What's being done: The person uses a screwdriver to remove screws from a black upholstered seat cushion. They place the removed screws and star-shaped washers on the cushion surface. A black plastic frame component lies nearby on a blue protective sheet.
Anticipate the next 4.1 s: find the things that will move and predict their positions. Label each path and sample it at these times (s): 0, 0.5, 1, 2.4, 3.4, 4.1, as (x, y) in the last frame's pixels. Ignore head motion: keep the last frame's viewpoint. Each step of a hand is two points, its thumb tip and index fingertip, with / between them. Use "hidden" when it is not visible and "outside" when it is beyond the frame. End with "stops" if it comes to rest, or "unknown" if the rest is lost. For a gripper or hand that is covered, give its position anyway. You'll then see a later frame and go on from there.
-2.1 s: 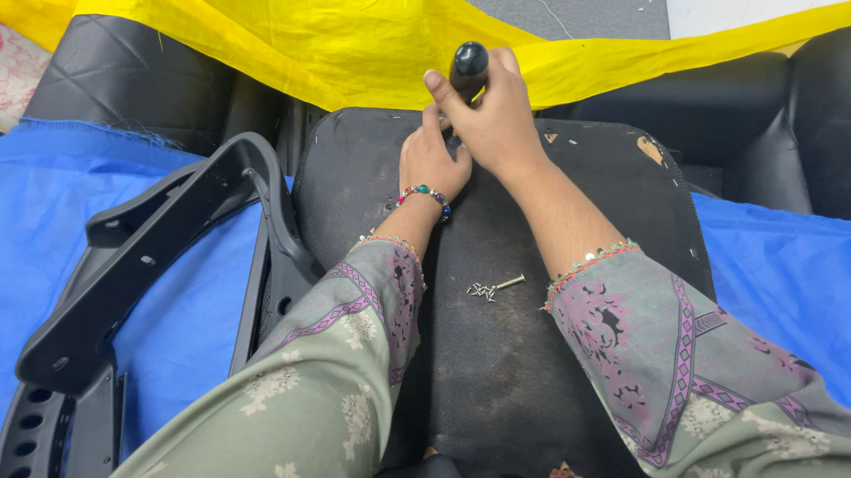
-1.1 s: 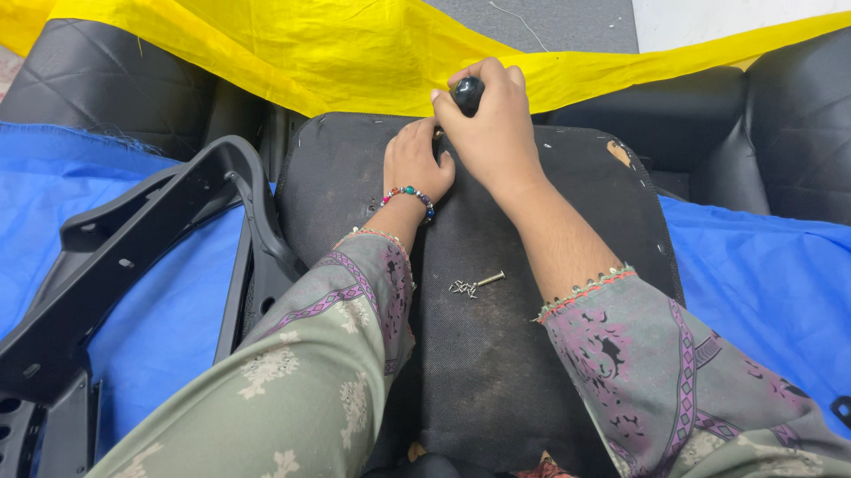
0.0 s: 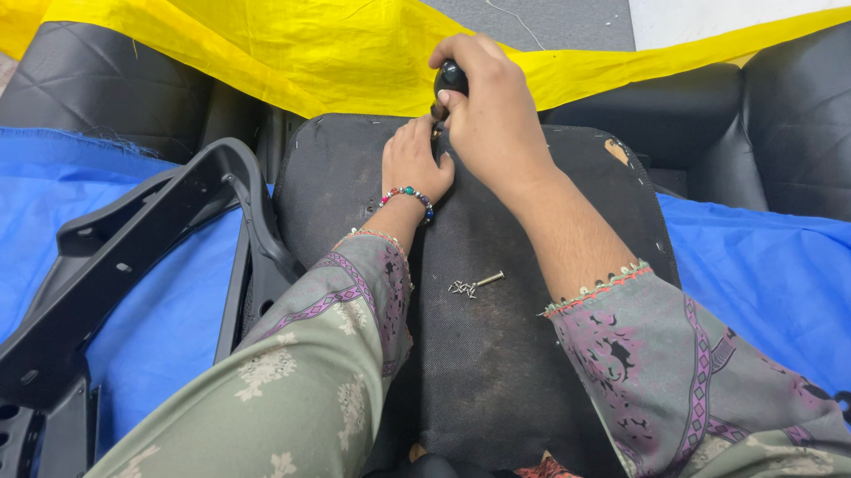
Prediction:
black-handled screwdriver: (444, 97) (437, 104) (485, 132) (543, 120) stops
left hand: (445, 156)/(431, 116) (445, 156)/(426, 113) (436, 147)/(431, 120) (419, 123)/(424, 116) (428, 117)/(424, 113) (440, 111)/(420, 107)
right hand: (443, 95)/(448, 64) (421, 109)/(446, 79) (480, 140)/(510, 108) (546, 152)/(552, 155) stops

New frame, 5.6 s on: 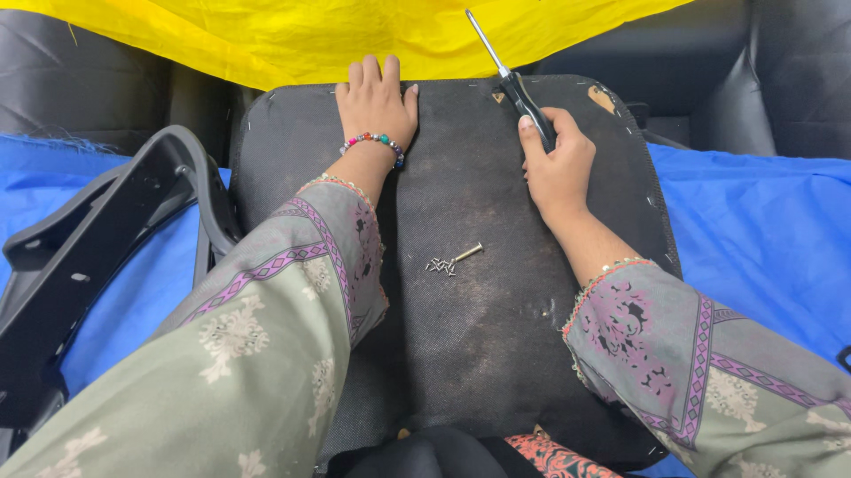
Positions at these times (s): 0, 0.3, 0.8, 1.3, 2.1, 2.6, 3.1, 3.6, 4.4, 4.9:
black-handled screwdriver: (515, 90) (513, 93) (515, 101) (508, 108) stops
left hand: (412, 92)/(391, 73) (410, 88)/(393, 81) (407, 93)/(397, 88) (405, 101)/(404, 92) (411, 102)/(396, 96) (411, 105)/(410, 101) (413, 100)/(399, 103) (408, 105)/(405, 102) (418, 105)/(398, 110) (424, 95)/(392, 116)
right hand: (523, 118)/(527, 123) (518, 119)/(524, 122) (519, 130)/(526, 130) (515, 138)/(527, 133) stops

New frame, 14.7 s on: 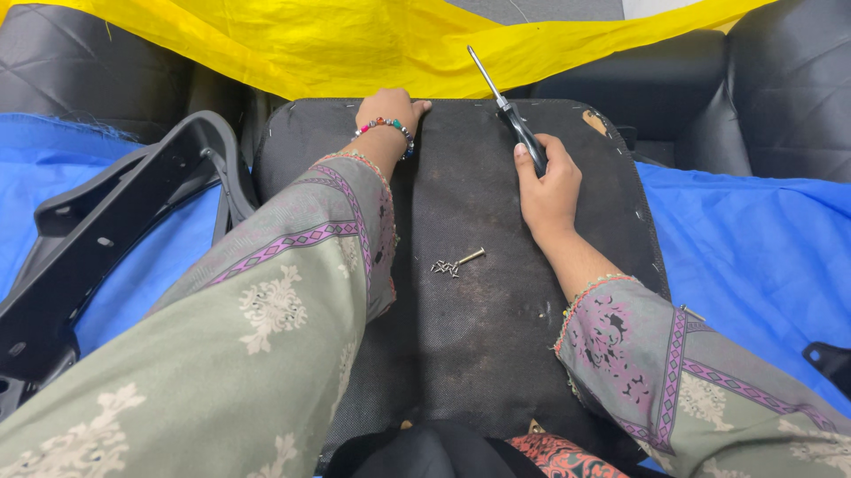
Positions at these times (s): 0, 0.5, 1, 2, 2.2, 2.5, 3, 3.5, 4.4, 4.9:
black-handled screwdriver: (511, 116) (510, 115) (510, 115) (506, 130) (503, 130) (475, 112) (454, 114) (462, 156) (442, 165) (442, 165)
left hand: (429, 103)/(402, 112) (417, 116)/(406, 103) (431, 104)/(396, 110) (421, 110)/(406, 102) (420, 110)/(408, 105) (417, 112)/(406, 95) (417, 111)/(405, 109) (418, 112)/(400, 115) (401, 141)/(373, 103) (405, 144)/(371, 105)
right hand: (520, 146)/(529, 145) (520, 145)/(530, 143) (520, 146)/(529, 143) (517, 154)/(539, 147) (512, 148)/(534, 132) (493, 135)/(510, 109) (457, 130)/(479, 102) (467, 186)/(491, 172) (416, 91)/(432, 82) (411, 94)/(419, 90)

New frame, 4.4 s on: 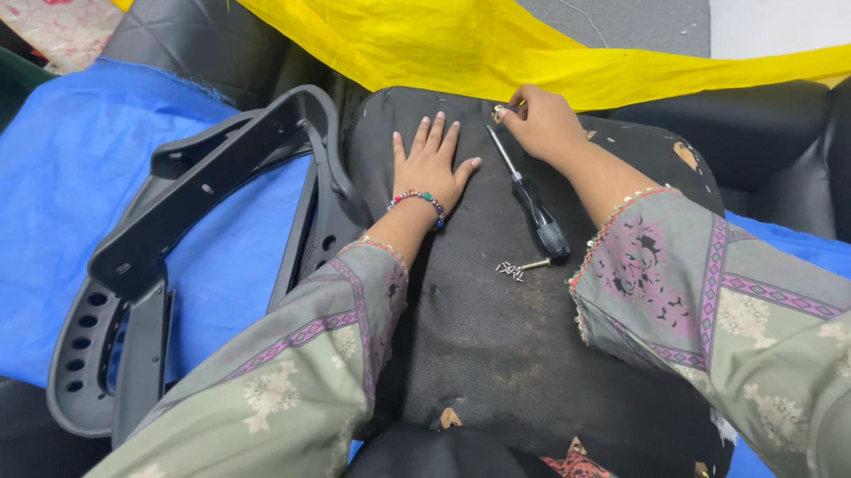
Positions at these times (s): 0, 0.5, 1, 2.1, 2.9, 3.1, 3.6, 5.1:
right hand: (499, 114)/(515, 107) (491, 117)/(499, 113) (489, 111)/(503, 111) (491, 112)/(503, 111) (499, 109)/(501, 99) (492, 111)/(504, 113) (490, 109)/(505, 108) (491, 108)/(500, 105)

